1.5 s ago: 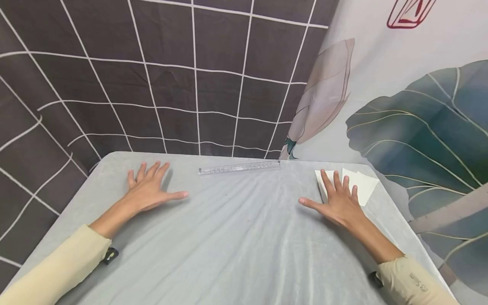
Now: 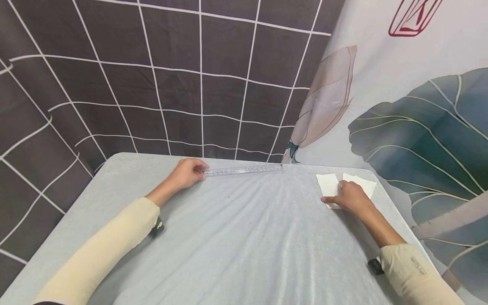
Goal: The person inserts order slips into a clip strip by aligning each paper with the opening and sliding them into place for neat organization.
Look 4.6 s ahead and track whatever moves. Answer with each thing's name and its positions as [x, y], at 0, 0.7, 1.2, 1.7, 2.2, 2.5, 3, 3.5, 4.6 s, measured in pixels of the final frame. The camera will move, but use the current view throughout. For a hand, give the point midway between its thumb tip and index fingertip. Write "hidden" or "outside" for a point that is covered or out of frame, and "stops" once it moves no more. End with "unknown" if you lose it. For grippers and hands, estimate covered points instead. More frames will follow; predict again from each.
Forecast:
white paper order slip: [329, 189] [326, 190] [321, 186] [305, 183] [298, 182] [294, 180] [288, 180] [284, 181] [268, 181]
right hand: [337, 193] [339, 186] [334, 184] [316, 181] [309, 181] [305, 179] [299, 177] [294, 178] [277, 179]

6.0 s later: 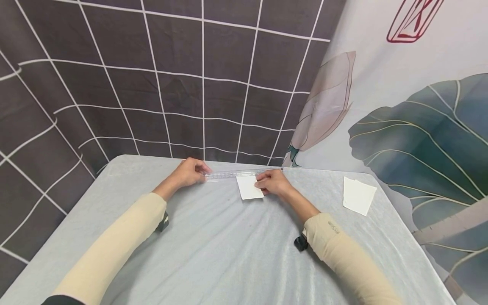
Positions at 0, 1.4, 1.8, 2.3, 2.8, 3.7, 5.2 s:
white paper order slip: [249, 186] [233, 187] [228, 188] stops
right hand: [258, 183] [242, 184] [237, 184] [235, 184] [236, 186] [254, 187] [296, 180]

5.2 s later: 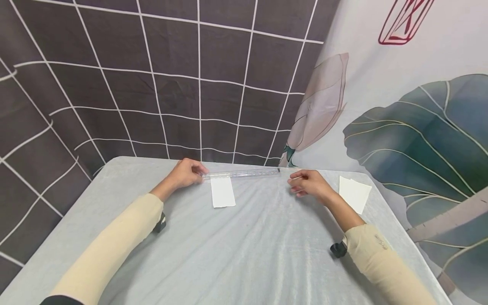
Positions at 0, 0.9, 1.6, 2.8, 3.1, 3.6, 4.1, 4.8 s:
white paper order slip: [357, 195] [357, 195] [357, 195] [355, 195] [352, 194] [351, 192] [348, 191] [336, 185]
right hand: [292, 180] [315, 183] [337, 189] [361, 195] [364, 193] [366, 195] [368, 187] [355, 183]

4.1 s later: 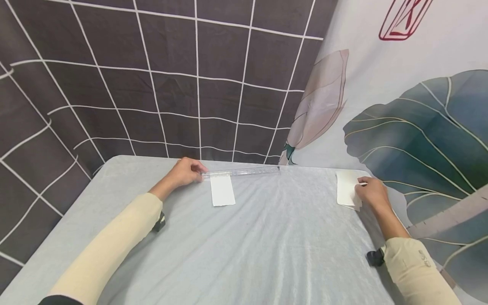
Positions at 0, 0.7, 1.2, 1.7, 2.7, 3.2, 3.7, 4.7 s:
white paper order slip: [348, 189] [335, 183] [323, 180] [313, 180] [300, 181] [296, 180] [292, 180] [286, 179]
right hand: [368, 185] [355, 181] [339, 179] [328, 178] [313, 178] [309, 178] [304, 177] [297, 176]

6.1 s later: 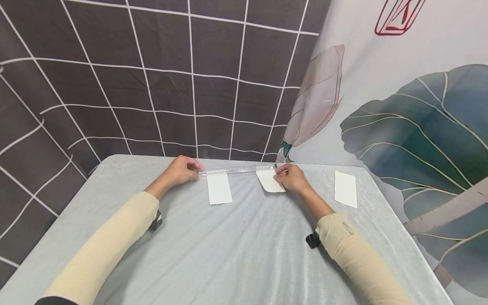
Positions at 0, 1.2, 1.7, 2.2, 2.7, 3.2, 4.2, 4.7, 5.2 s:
white paper order slip: [269, 180] [259, 180] [254, 182] [248, 182] [244, 183] stops
right hand: [279, 175] [268, 176] [263, 177] [258, 177] [254, 178] [253, 178] [273, 181] [297, 178] [318, 179]

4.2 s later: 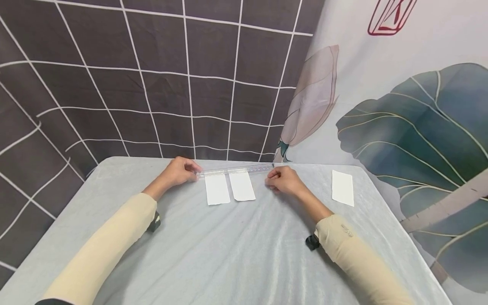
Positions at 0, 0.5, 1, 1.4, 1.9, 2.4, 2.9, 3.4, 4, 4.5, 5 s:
white paper order slip: [342, 188] [342, 188] [342, 188] [342, 188] [342, 188] [342, 186] [341, 185] [340, 184] [328, 180] [305, 178] [292, 177]
right hand: [270, 181] [294, 178] [315, 178] [329, 180] [341, 184] [354, 187] [349, 186] [350, 180] [344, 176] [319, 173] [304, 173]

